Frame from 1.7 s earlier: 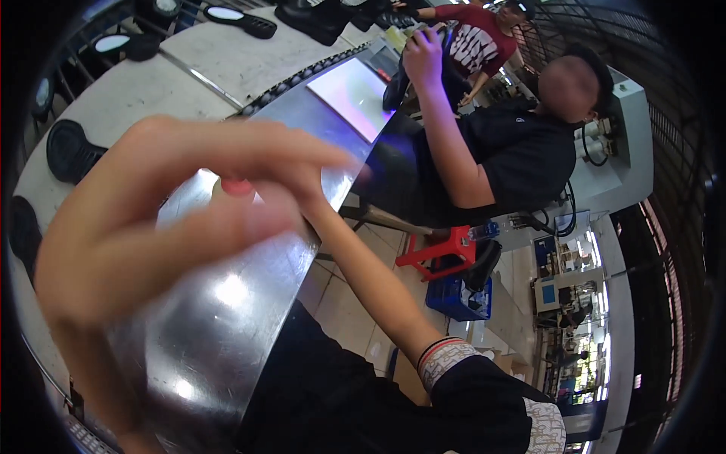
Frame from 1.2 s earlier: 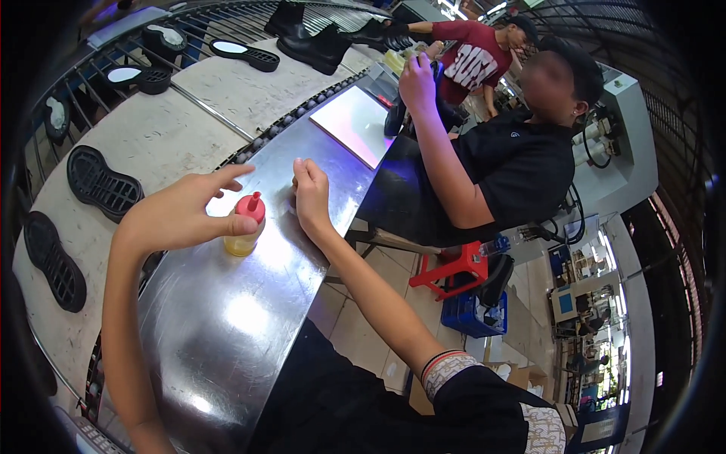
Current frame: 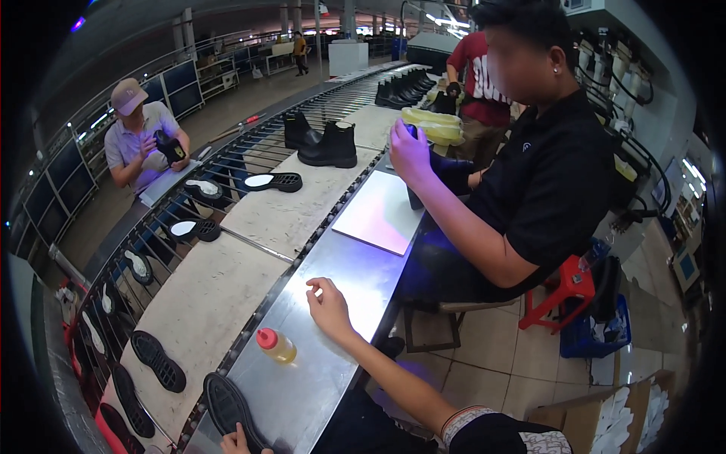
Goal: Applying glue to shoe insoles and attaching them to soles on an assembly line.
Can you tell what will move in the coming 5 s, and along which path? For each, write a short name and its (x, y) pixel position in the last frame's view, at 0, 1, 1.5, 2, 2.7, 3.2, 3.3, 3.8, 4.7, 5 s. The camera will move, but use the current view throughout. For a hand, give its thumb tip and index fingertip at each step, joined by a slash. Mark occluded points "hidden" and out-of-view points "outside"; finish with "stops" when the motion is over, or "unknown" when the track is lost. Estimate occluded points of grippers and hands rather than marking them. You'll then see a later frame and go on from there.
glue squeeze bottle with red cap: (276, 345) (276, 345) (276, 345) (276, 345) (276, 345) (250, 323) (219, 331) (175, 403) (248, 324) (279, 327)
black rubber shoe sole: (233, 414) (254, 428) stops
white insole pad: hidden hidden outside (209, 429) (218, 387) (207, 401) (212, 400) (196, 406) (203, 410) (206, 401)
right hand: (309, 294)/(309, 284) (320, 266)/(321, 258) (322, 268)/(320, 263) (320, 277)/(313, 271) (326, 313)/(298, 339) (267, 294)/(260, 306) (235, 311)/(233, 299) (212, 408)/(189, 366) (260, 288)/(252, 305) (297, 305)/(281, 326)

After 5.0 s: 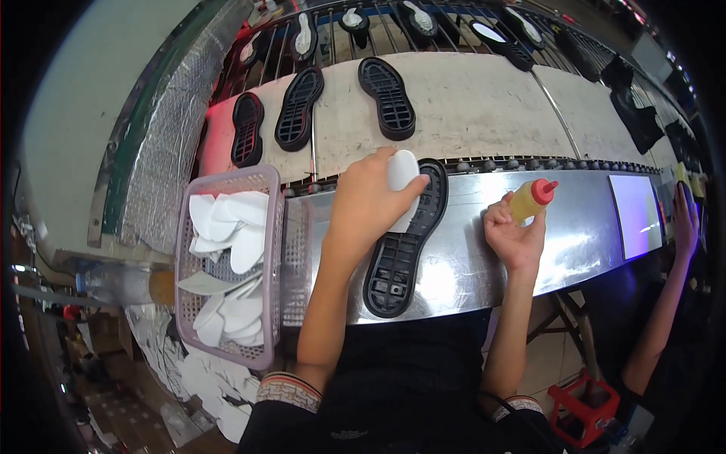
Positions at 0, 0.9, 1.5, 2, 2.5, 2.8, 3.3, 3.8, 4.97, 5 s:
black rubber shoe sole: (405, 241) (405, 241) (405, 241) (415, 232) (478, 117) (488, 96) stops
white insole pad: (403, 187) (426, 199) (434, 194) (420, 196) (491, 97) (487, 75) stops
black boot upper: (355, 23) (355, 23) (355, 23) (355, 23) (355, 23) (355, 23) (357, 32) (538, 46) (549, 106) (549, 106)
left hand: (424, 176)/(397, 151) (410, 223)/(417, 183) (404, 221)/(416, 188) (392, 289)/(382, 238) (471, 170)/(465, 125) (440, 52)/(408, 33) (356, 20)/(355, 30) (491, 18)/(496, 8) (410, 111)/(385, 97) (412, 118)/(391, 107)
right hand: (541, 196)/(512, 194) (528, 210)/(509, 205) (584, 157)/(577, 156) (580, 157)/(579, 155) (598, 166)/(597, 165) (599, 182)/(597, 180) (588, 181)/(585, 181) (586, 169)/(583, 169) (577, 152)/(577, 152) (574, 153)/(575, 151)

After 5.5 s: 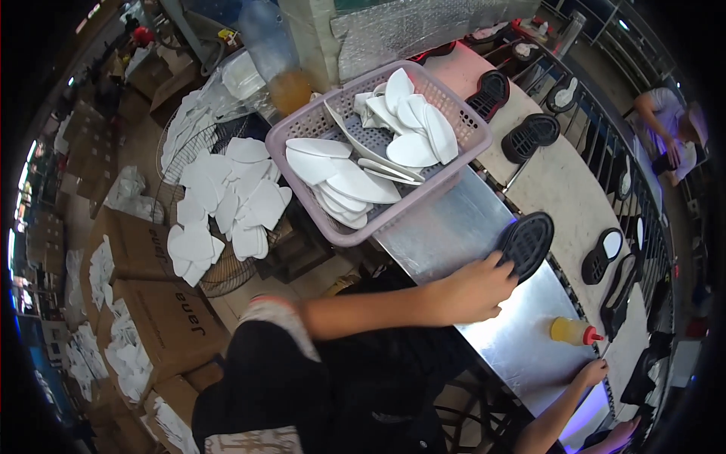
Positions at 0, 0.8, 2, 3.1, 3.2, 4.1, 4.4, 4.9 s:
glue squeeze bottle with red cap: (574, 331) (574, 331) (605, 315) (617, 306) (613, 306) (557, 333) stops
black rubber shoe sole: (520, 252) (538, 273) stops
white insole pad: hidden (537, 248) (535, 255) (539, 324) (536, 327) (518, 247) (521, 248) (528, 247)
left hand: (498, 298)/(506, 284) (493, 253)/(503, 229) (539, 222)/(555, 247) (543, 286)/(558, 319) (540, 285)/(552, 313) (524, 234)/(518, 212) (517, 249)/(520, 220) (512, 259)/(518, 238)
right hand: (605, 360)/(604, 361) (596, 374)/(598, 367) (611, 329)/(605, 311) (595, 314)/(614, 293) (603, 309)/(614, 303) (564, 344)/(549, 330) (563, 345)/(552, 323) (562, 344)/(554, 319)

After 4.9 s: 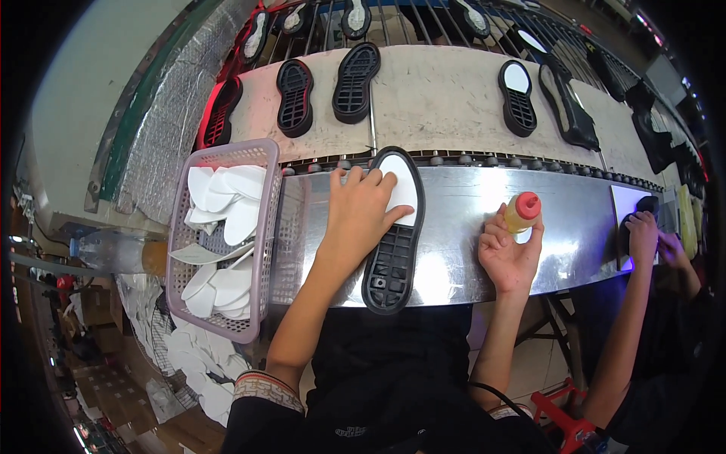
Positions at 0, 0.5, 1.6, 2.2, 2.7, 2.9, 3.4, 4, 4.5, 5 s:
black rubber shoe sole: (392, 233) (426, 215) (447, 29) stops
black rubber shoe sole: (355, 83) (355, 83) (355, 83) (355, 83) (363, 79) (366, 78) (381, 155) (404, 236) stops
white insole pad: (398, 190) (444, 178) (437, 18) stops
white insole pad: hidden hidden hidden hidden hidden hidden hidden (231, 298) (235, 300) (423, 190)
left hand: (404, 208)/(391, 186) (407, 288)/(403, 248) (443, 96)/(435, 75) (435, 127)/(425, 101) (390, 95)/(379, 80) (382, 106)/(369, 83) (380, 183)/(379, 156) (232, 293)/(220, 277) (244, 325)/(233, 271) (409, 200)/(422, 176)
right hand: (537, 215)/(505, 205) (552, 237)/(548, 228) (562, 186)/(562, 184) (567, 187)/(568, 185) (565, 183)/(567, 185) (563, 184)/(564, 185) (563, 185)/(562, 181) (573, 175)/(574, 164) (592, 185)/(587, 174) (569, 252)/(538, 249)

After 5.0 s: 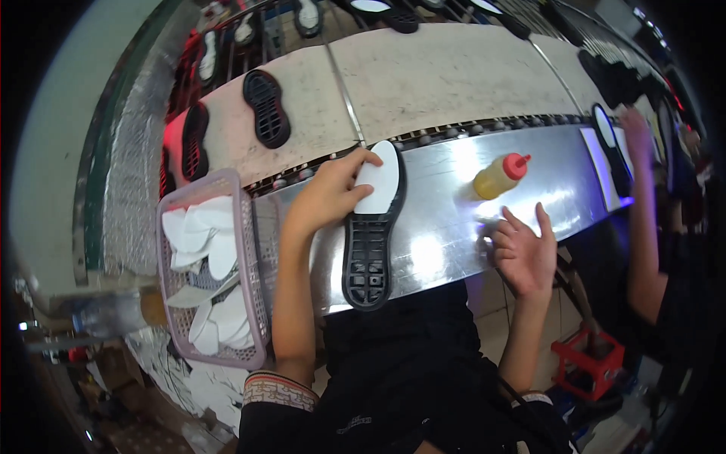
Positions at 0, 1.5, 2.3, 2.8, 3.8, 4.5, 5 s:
glue squeeze bottle with red cap: (499, 177) (401, 77) (515, 196) (516, 200) (529, 189) (520, 192) (520, 192)
black rubber shoe sole: (373, 227) (373, 227) (373, 227) (373, 227) (368, 228) (368, 74) (389, 74)
white insole pad: (378, 178) (340, 226) (377, 191) (381, 189) (371, 188) (362, 56) (381, 53)
left hand: (366, 192)/(374, 165) (369, 154)/(421, 145) (389, 172)/(364, 156) (385, 168)/(361, 154) (384, 244)/(364, 208) (402, 89)/(386, 80) (316, 123)/(298, 117)
right hand: (539, 203)/(506, 208) (396, 102)/(413, 64) (535, 181)/(503, 180) (534, 184)/(501, 181) (527, 190)/(505, 184) (544, 163)/(549, 174) (544, 158)/(545, 167)

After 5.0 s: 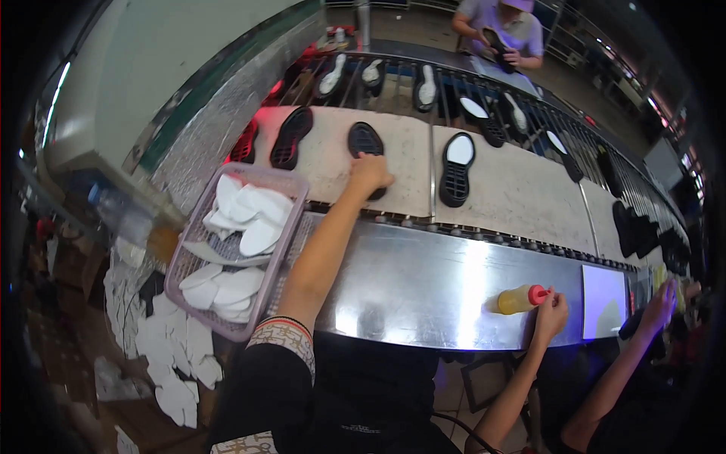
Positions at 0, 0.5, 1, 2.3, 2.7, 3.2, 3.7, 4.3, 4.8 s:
glue squeeze bottle with red cap: (521, 300) (521, 300) (521, 300) (521, 300) (521, 300) (517, 258) (459, 279) (507, 228) (517, 288)
black rubber shoe sole: (368, 157) (374, 267) (386, 263) stops
white insole pad: hidden (205, 270) (203, 261) (389, 228) (401, 223) (387, 228) (422, 263) (417, 311) (405, 240)
left hand: (400, 181)/(388, 168) (383, 320)/(375, 295) (189, 263)/(188, 257) (390, 217)/(394, 198) (397, 217)/(396, 203) (381, 202)/(416, 212) (415, 237)/(453, 246) (410, 271)/(447, 269) (421, 229)/(401, 210)
right hand: (557, 294)/(555, 304) (575, 295)/(573, 298) (567, 304)/(570, 303) (555, 330)/(541, 340) (545, 316)/(507, 295) (524, 264)/(528, 241) (424, 314)/(452, 253) (489, 248)/(505, 224) (538, 280)/(513, 279)

